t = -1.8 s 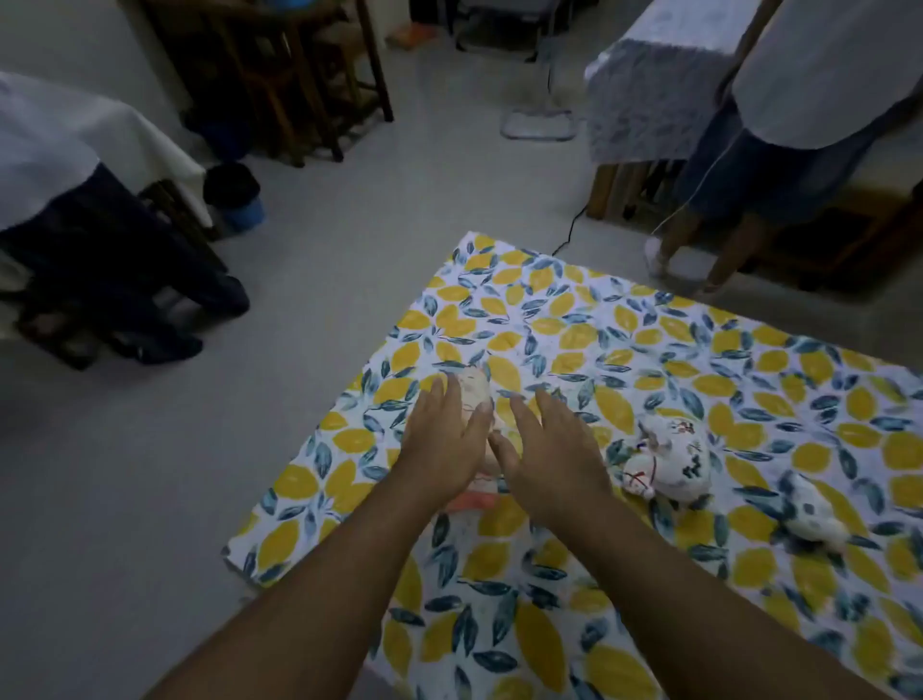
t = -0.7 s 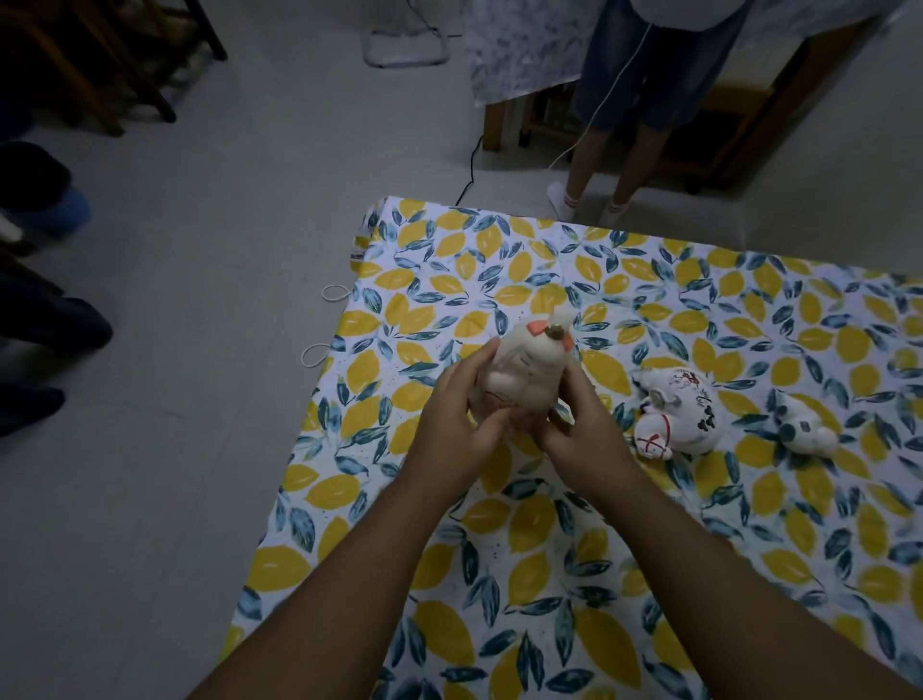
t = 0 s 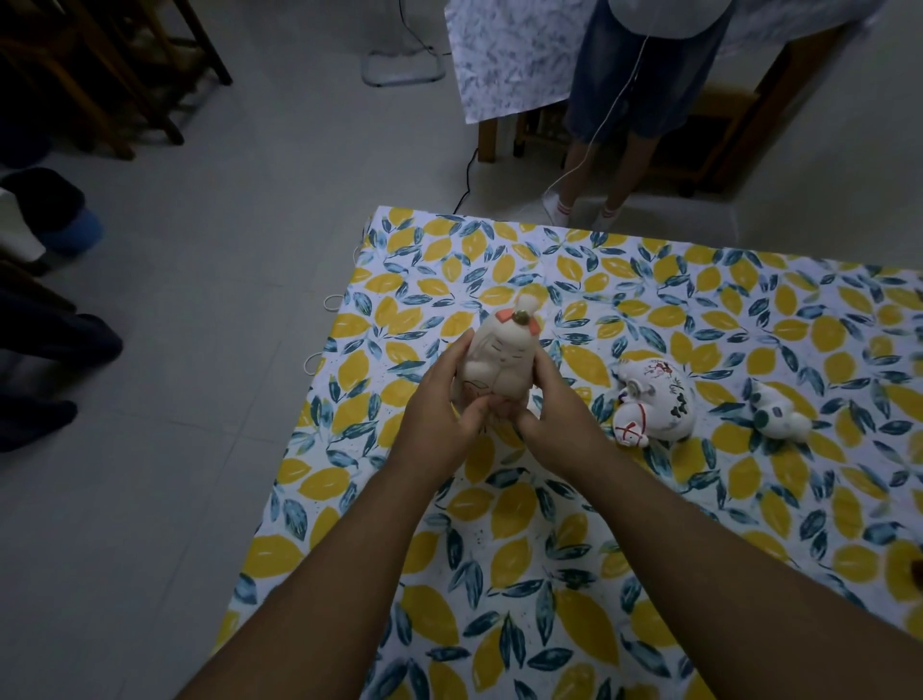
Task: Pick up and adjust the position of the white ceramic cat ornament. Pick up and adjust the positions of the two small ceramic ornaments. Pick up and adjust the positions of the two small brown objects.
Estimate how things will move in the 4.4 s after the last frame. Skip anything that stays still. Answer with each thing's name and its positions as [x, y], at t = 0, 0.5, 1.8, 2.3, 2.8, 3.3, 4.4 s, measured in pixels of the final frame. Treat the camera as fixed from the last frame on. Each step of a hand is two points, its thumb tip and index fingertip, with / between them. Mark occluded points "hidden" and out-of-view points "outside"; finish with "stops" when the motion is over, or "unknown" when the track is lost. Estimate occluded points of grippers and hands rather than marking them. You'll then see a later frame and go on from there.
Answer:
small painted ceramic lucky cat: [653, 401] [653, 401] [615, 401] [616, 399] [614, 414] stops
tiny white ceramic figurine: [777, 414] [777, 414] [667, 423] [671, 429] [683, 429] stops
small brown gourd-shaped object: hidden [684, 546] [684, 546] [684, 546] hidden hidden [785, 436]
small brown gourd-shaped object: [917, 573] [917, 573] [917, 573] [917, 573] [917, 573] hidden [805, 445]
left hand: [493, 396]/[469, 333] [678, 444]/[651, 390] [629, 428]/[590, 378] [631, 427]/[588, 376] [788, 536]/[744, 473] [720, 558]/[717, 524] [788, 446]/[788, 417]
right hand: [497, 402]/[508, 337] [712, 432]/[719, 387] [655, 438]/[662, 396] [662, 441]/[668, 400] [792, 518]/[792, 479] outside/[899, 542] [816, 461]/[809, 419]

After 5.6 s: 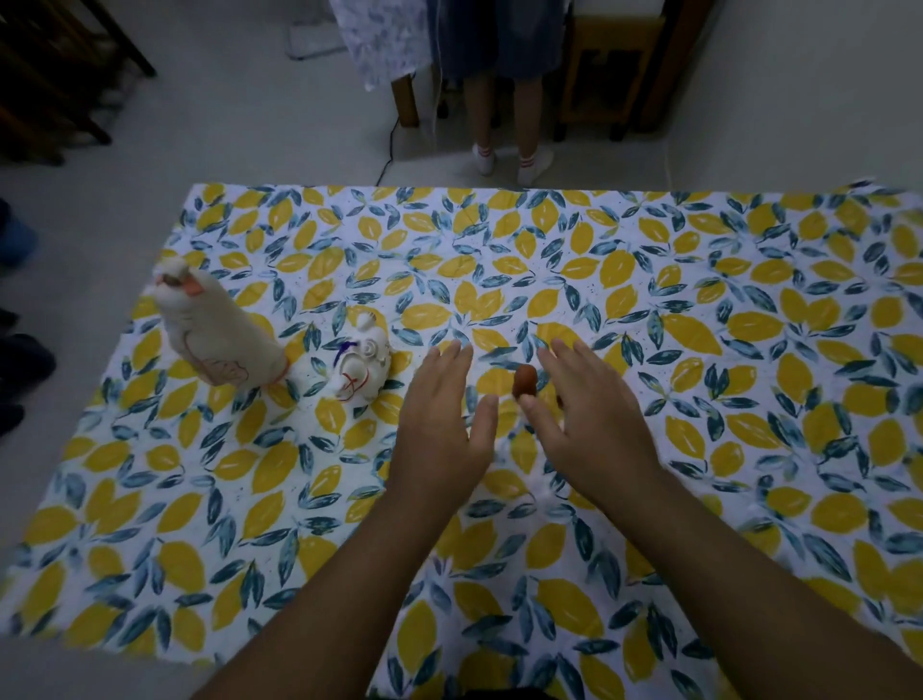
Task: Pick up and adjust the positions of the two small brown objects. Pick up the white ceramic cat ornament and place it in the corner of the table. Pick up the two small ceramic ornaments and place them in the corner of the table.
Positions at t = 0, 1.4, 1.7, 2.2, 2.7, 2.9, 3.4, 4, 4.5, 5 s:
tall white ceramic cat ornament: [219, 332] [254, 229] [579, 231] outside outside outside outside stops
small painted ceramic lucky cat: [361, 364] [361, 364] [361, 364] [361, 364] [361, 364] [361, 364] [361, 364] [361, 364] [370, 346] [528, 292]
tiny white ceramic figurine: hidden hidden hidden hidden hidden hidden hidden hidden [429, 377] [584, 324]
left hand: [491, 395]/[464, 348] [165, 242]/[158, 190] [549, 209]/[560, 168] outside outside outside outside/[920, 203] [476, 318]/[457, 283] [373, 375]/[351, 318] [528, 321]/[521, 261]
right hand: [526, 394]/[543, 345] [219, 308]/[261, 212] [567, 290]/[655, 197] outside outside outside outside [486, 343]/[502, 295] [432, 396]/[433, 343] [549, 336]/[588, 307]

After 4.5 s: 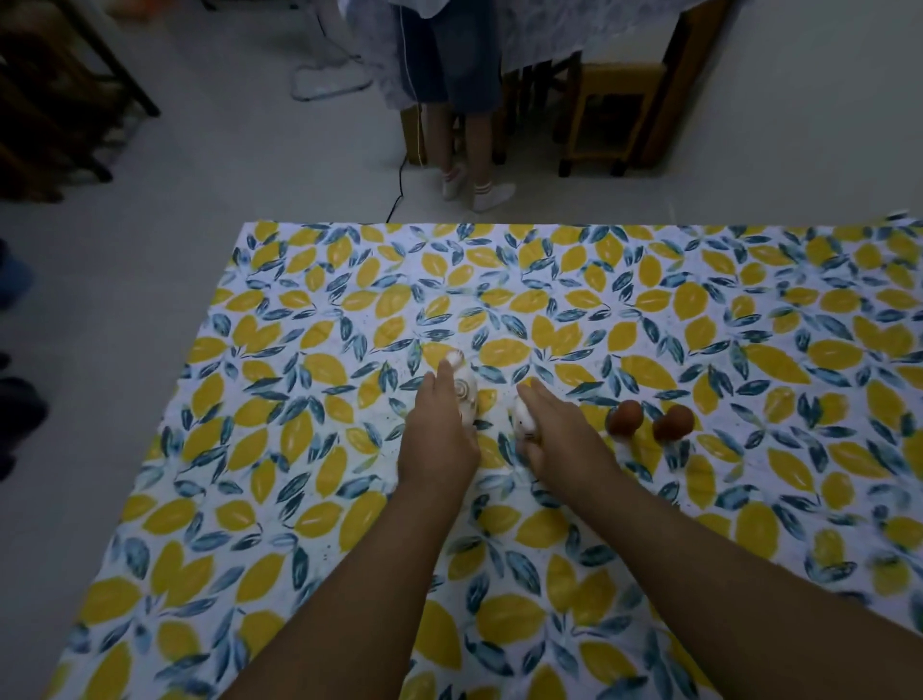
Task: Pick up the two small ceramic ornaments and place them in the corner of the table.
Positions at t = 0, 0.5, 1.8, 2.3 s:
small painted ceramic lucky cat: [461, 387] [641, 329] outside outside
tiny white ceramic figurine: [522, 417] [710, 361] outside outside
left hand: [468, 417]/[442, 358] [649, 359]/[637, 298] outside outside
right hand: [526, 437]/[521, 381] [674, 373]/[712, 343] outside outside

